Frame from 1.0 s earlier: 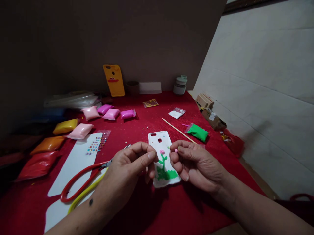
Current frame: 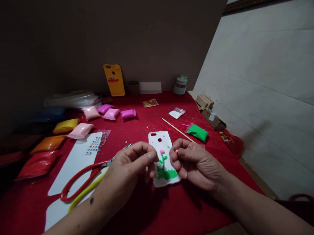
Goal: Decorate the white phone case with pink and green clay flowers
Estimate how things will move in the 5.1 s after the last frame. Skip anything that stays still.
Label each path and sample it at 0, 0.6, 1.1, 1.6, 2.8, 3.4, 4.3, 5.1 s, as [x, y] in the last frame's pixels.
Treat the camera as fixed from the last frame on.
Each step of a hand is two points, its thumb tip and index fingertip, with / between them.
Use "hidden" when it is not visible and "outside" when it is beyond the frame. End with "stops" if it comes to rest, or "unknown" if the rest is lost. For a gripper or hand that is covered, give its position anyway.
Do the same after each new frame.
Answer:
left hand: [157, 153]/[156, 160] [157, 153]/[157, 160] [157, 152]/[157, 159] [158, 153]/[156, 159] [165, 162]/[160, 159] [162, 160]/[160, 158] stops
right hand: [176, 150]/[176, 151] [178, 151]/[177, 152] [178, 149]/[178, 153] [178, 149]/[179, 150] [170, 148]/[173, 153] [173, 148]/[174, 148] [172, 147]/[174, 148] [175, 153]/[179, 155]

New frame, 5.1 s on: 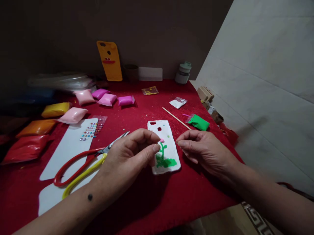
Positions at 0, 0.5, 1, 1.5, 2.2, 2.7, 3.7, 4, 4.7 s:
small pink clay ball: [177, 142] [171, 148] [171, 148] [171, 148] hidden hidden hidden hidden [172, 149]
left hand: [162, 146]/[160, 144] [164, 148]/[162, 145] [163, 148]/[161, 145] [165, 149]/[163, 146] [163, 148]/[164, 146] [164, 148]/[163, 146] [163, 148]/[163, 146] [163, 147]/[163, 146] [139, 131]/[142, 132]
right hand: [175, 142]/[179, 144] [170, 150]/[172, 151] [169, 148]/[171, 152] [169, 148]/[171, 153] [170, 150]/[172, 154] [169, 149]/[171, 153] [169, 148]/[171, 152] [170, 146]/[170, 150] [177, 149]/[175, 149]

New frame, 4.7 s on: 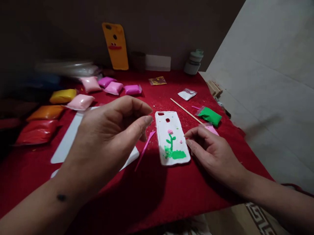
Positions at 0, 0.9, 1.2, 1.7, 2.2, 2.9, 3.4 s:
pink plastic sculpting tool: [145, 149] [144, 136] [167, 149] [177, 144] [181, 141] [182, 141] hidden
left hand: [151, 117]/[153, 118] [134, 150]/[135, 149] [146, 172]/[162, 148] [155, 169]/[172, 143] [157, 162]/[181, 141] [158, 158]/[180, 140] unknown
right hand: [188, 140]/[185, 140] [195, 130]/[184, 126] [194, 130]/[184, 126] [194, 132]/[184, 127] [193, 131]/[185, 131] stops

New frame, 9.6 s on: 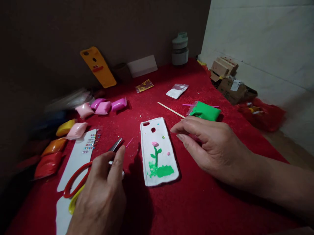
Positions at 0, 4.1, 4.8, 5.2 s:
pink plastic sculpting tool: [127, 146] [129, 156] stops
bag of green clay: [205, 112] [204, 104] [205, 232] outside
left hand: [109, 174]/[124, 147] [224, 228]/[208, 227] outside outside
right hand: [182, 136]/[171, 137] [193, 110]/[202, 109] outside/[175, 203] outside/[181, 215]

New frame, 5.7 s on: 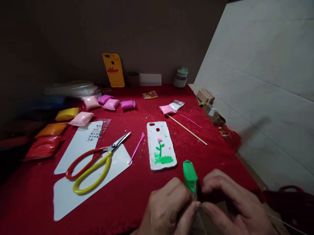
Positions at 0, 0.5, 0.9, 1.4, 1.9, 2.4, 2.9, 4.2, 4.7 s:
bag of green clay: [190, 176] [199, 181] [200, 181] [201, 180] [203, 180] [205, 181] [207, 187] [195, 181] [193, 183]
left hand: [194, 202]/[192, 217] [216, 216]/[209, 228] [219, 216]/[202, 228] [204, 200]/[199, 218] [205, 200]/[199, 220] [204, 194]/[201, 215] [203, 184]/[198, 203] [185, 191]/[192, 186] [184, 190]/[188, 189]
right hand: [202, 197]/[207, 200] [212, 206]/[214, 213] [214, 204]/[213, 213] [213, 193]/[219, 207] [211, 194]/[217, 215] [213, 193]/[218, 213] [217, 193]/[229, 216] [200, 189]/[199, 200] [197, 191]/[197, 202]

